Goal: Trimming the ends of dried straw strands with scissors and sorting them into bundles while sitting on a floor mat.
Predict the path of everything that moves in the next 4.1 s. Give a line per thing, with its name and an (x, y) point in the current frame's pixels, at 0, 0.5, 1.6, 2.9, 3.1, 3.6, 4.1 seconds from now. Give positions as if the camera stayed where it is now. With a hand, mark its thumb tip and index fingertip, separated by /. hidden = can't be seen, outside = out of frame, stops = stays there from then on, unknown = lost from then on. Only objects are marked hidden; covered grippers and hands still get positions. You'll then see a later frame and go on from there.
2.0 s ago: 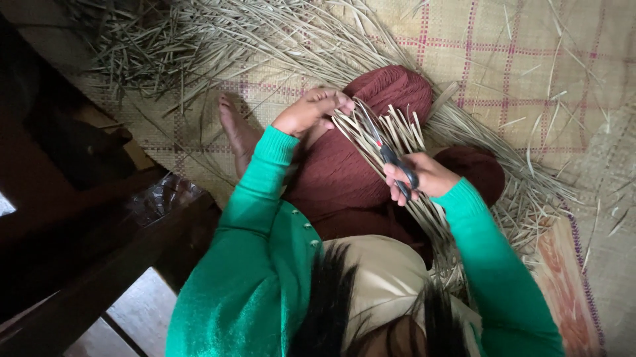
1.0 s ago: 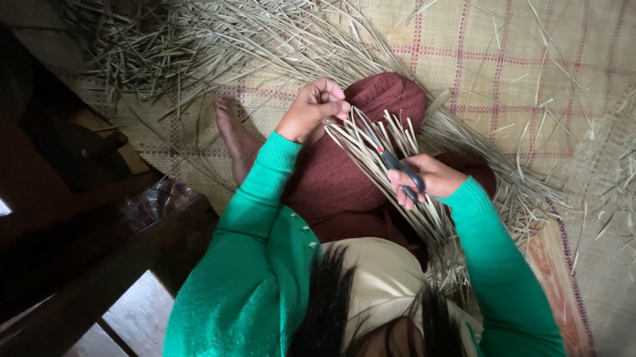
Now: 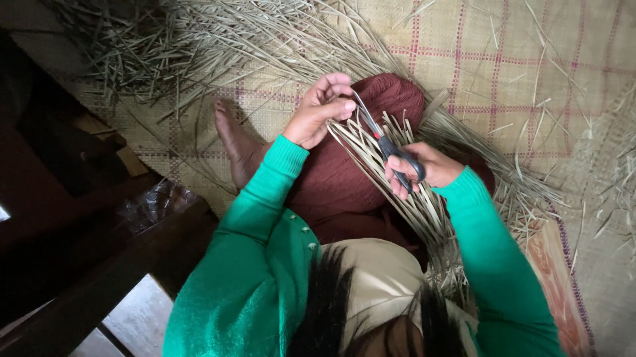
black-handled scissors: (384, 143) (383, 138) (389, 132) (436, 175) (447, 166) (408, 179) (412, 174)
bundle of dried straw strands: (410, 196) (408, 196) (414, 203) stops
left hand: (353, 106)/(347, 79) (369, 122)/(381, 119) (382, 131)/(381, 142) (383, 141)/(388, 129) (365, 115)/(368, 99) (335, 141)/(339, 128) (351, 141)/(356, 124)
right hand: (390, 159)/(393, 178) (396, 154)/(393, 172) (409, 139)/(397, 166) (454, 200)/(448, 203) (468, 193)/(455, 196) (424, 204)/(422, 207) (421, 196)/(431, 205)

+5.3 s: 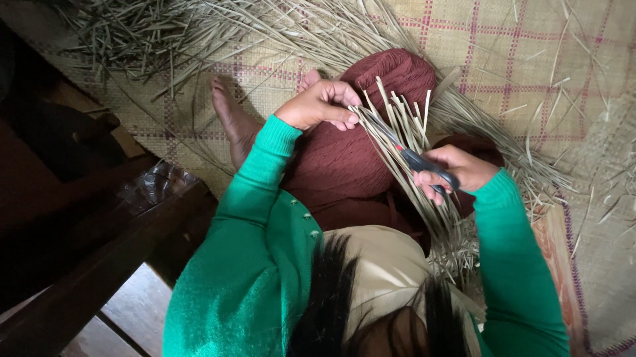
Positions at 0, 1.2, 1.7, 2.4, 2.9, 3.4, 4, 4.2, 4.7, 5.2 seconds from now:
black-handled scissors: (406, 154) (403, 137) (402, 134) (416, 95) (417, 146) (419, 147) (416, 147) (405, 141) (413, 103) (425, 113)
left hand: (354, 122)/(358, 105) (378, 131)/(381, 119) (388, 135)/(385, 135) (391, 142)/(389, 142) (386, 139)/(388, 131) (385, 139)/(386, 133) (387, 138)/(389, 132) (389, 137)/(388, 139) (388, 141)/(390, 133) (371, 123)/(374, 111)
right hand: (418, 177)/(427, 185) (421, 162)/(420, 170) (423, 150)/(422, 166) (427, 133)/(422, 137) (438, 170)/(435, 177) (441, 173)/(434, 181) (436, 171)/(431, 180) (424, 163)/(421, 172) (419, 134)/(419, 141) (424, 140)/(428, 148)

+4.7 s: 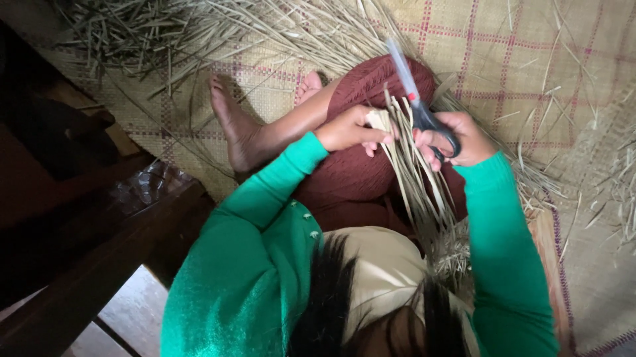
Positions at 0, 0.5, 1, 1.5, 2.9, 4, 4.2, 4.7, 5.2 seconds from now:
black-handled scissors: (415, 104) (427, 115) (416, 113) (430, 109) (420, 170) (422, 176) (417, 167) (411, 152) (402, 140)
left hand: (389, 141)/(391, 134) (373, 123)/(376, 111) (374, 130)/(375, 113) (373, 127)/(378, 122) (381, 127)/(382, 116) (379, 122)/(379, 112) (380, 126)/(381, 116) (385, 132)/(385, 122) (386, 137)/(383, 129)
right hand: (420, 136)/(420, 143) (426, 142)/(428, 150) (395, 153)/(411, 140) (408, 146)/(419, 139) (426, 207)/(431, 202) (432, 211)/(435, 205) (424, 200)/(429, 197) (418, 185)/(423, 183) (410, 171)/(418, 172)

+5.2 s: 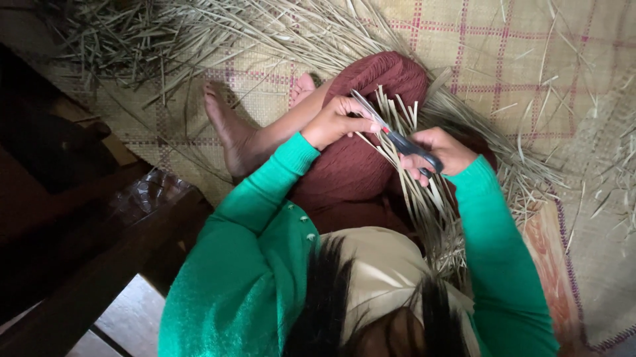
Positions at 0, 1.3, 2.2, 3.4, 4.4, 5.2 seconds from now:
black-handled scissors: (392, 135) (435, 182) (430, 176) (459, 115) (441, 105) (441, 105)
bundle of dried straw strands: (422, 193) (429, 192) (419, 182) (437, 197) (431, 191) (441, 168)
left hand: (376, 133)/(373, 125) (384, 147)/(388, 143) (342, 106)/(348, 105) (425, 211)/(444, 202) (436, 223)/(415, 195) (480, 150)/(466, 153)
right hand: (401, 165)/(411, 165) (452, 212)/(454, 209) (447, 206)/(443, 200) (458, 128)/(454, 131) (436, 164)/(425, 166) (417, 183)/(423, 176)

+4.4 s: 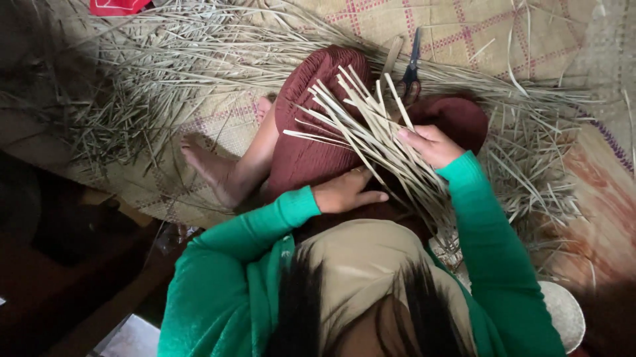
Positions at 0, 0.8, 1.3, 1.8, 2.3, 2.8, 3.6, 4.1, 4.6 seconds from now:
black-handled scissors: (412, 65) (412, 65) (412, 65) (412, 65) hidden hidden hidden (415, 28) hidden
bundle of dried straw strands: (409, 164) (400, 139) (409, 102) (365, 18) (381, 70) (332, 103) outside outside outside
flat wooden stick: (390, 63) (390, 63) (390, 63) (390, 63) hidden hidden hidden hidden (436, 32)
left hand: (395, 198)/(381, 175) (413, 110)/(410, 116) (330, 30)/(335, 71) outside/(283, 28) (366, 53)/(359, 102) (181, 113)/(232, 158) outside/(114, 12) outside/(93, 2) outside
right hand: (403, 135)/(396, 140) (389, 161)/(399, 151) (542, 145)/(554, 133) (432, 151)/(438, 132) (428, 13)/(403, 11) outside (431, 64)/(425, 66) (375, 51)/(380, 36) (423, 63)/(429, 42)

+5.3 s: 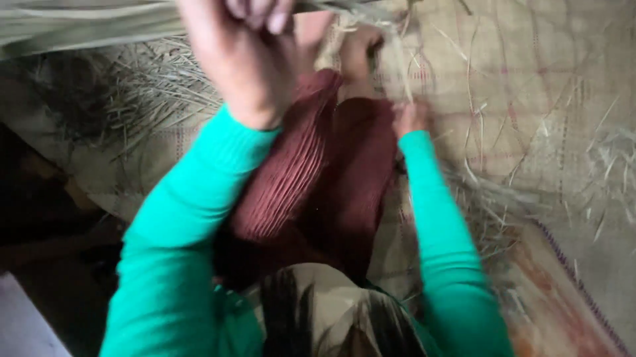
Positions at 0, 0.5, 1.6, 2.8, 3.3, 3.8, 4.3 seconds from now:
bundle of dried straw strands: (204, 18) outside (387, 160) (390, 156) (425, 100) (405, 105) (399, 105)
flat wooden stick: (402, 74) hidden (448, 142) (448, 142) hidden hidden hidden
left hand: outside/(243, 0) outside (312, 104)/(318, 123) (353, 226)/(353, 220) (358, 215)/(359, 209) (359, 215)/(361, 209) (374, 203)/(376, 202)
right hand: (398, 107)/(400, 108) (326, 94)/(331, 108) (470, 183)/(463, 180) (390, 169)/(392, 149) (417, 114)/(436, 110) (395, 129)/(415, 90) (407, 123)/(412, 120)

